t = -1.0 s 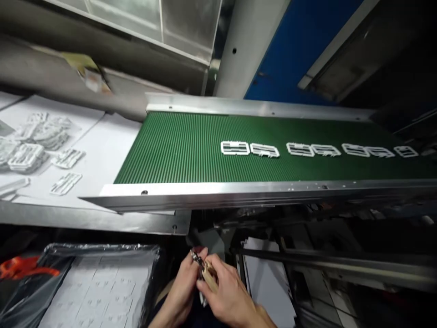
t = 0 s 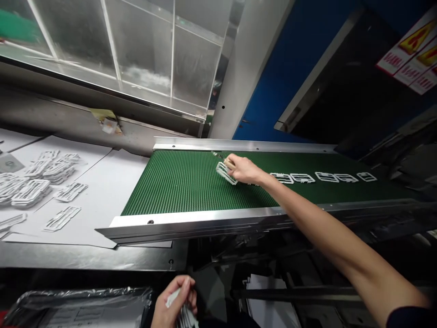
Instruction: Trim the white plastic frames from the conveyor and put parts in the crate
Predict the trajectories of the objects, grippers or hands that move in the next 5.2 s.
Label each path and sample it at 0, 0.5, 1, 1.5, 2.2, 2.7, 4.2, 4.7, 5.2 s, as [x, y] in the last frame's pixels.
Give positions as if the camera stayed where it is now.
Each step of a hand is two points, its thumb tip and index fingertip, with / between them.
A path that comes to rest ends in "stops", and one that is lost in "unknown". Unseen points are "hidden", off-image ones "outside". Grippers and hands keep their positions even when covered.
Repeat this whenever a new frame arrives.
wooden-handled cutting pliers: [224, 161] [219, 266] [219, 280] [219, 287] [214, 292] [212, 300] [226, 324] [235, 325] [242, 327]
stack of white plastic frames: [185, 316] [165, 324] outside outside outside outside outside outside outside
white plastic frame: [227, 173] [208, 304] [206, 323] outside outside outside outside outside outside
right hand: [230, 175]/[228, 169] [212, 300]/[216, 287] [213, 312]/[215, 297] [212, 321]/[214, 305] [207, 326]/[210, 311] outside/[208, 320] outside [249, 327]/[245, 322] [260, 327]/[256, 325]

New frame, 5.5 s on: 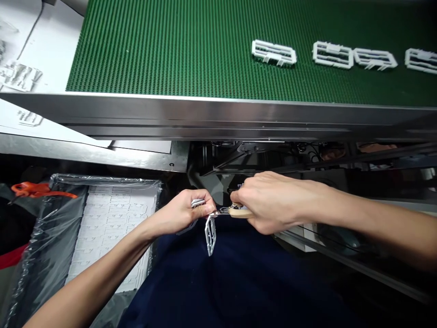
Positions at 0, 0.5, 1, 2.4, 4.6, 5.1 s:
wooden-handled cutting pliers: [234, 210] [246, 190] [227, 181] [234, 206] [151, 204] hidden
stack of white plastic frames: [193, 213] [190, 220] [187, 222] [183, 227] [131, 210] [1, 110]
white plastic frame: [210, 234] [207, 220] [200, 227] [198, 234] hidden hidden
left hand: [218, 207]/[210, 213] [211, 202]/[213, 199] [198, 202]/[213, 201] [194, 209]/[211, 206] [137, 205]/[133, 202] [21, 113]/[11, 114]
right hand: [256, 212]/[255, 214] [248, 199]/[255, 200] [217, 190]/[219, 188] [240, 210]/[242, 211] [141, 218]/[142, 204] unknown

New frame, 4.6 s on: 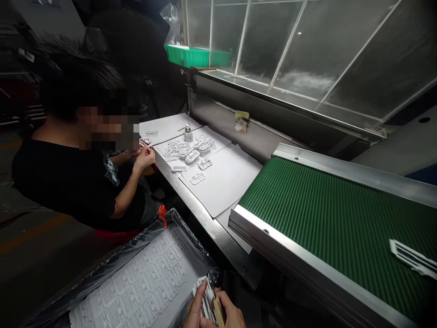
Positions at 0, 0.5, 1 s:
stack of white plastic frames: [205, 299] [195, 177] [190, 178]
left hand: [215, 303]/[207, 287] [199, 182]/[195, 179] [206, 180]/[198, 169]

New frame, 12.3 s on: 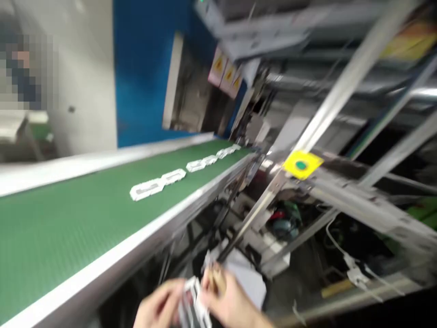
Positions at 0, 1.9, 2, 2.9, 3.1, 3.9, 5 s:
wooden-handled cutting pliers: [216, 278] hidden hidden [280, 187] [273, 212] outside outside
white plastic frame: [195, 305] hidden hidden hidden outside outside outside
right hand: [197, 295]/[198, 291] [253, 237]/[249, 225] unknown

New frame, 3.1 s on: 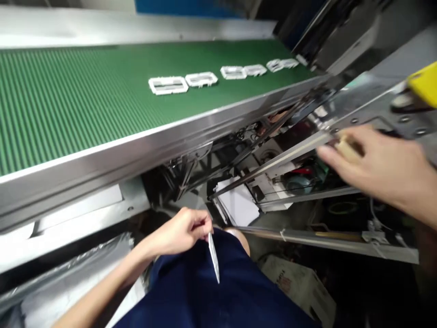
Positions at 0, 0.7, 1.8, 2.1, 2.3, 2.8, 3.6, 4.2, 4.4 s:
wooden-handled cutting pliers: [343, 146] [237, 225] [240, 225] [249, 209] [245, 210] [253, 200] [238, 201] stops
white plastic frame: [214, 257] [218, 251] [225, 254] [220, 241] [219, 230] [215, 206] [207, 218] stops
left hand: [213, 229]/[207, 238] [214, 227]/[210, 234] [223, 227]/[217, 234] [225, 217]/[224, 229] unknown
right hand: [318, 155]/[332, 146] [246, 229]/[247, 222] [250, 223]/[258, 222] [250, 216]/[260, 217] [252, 219]/[254, 217] [251, 212]/[250, 204] [236, 208]/[237, 195] [234, 208]/[238, 199] [235, 208]/[240, 201]

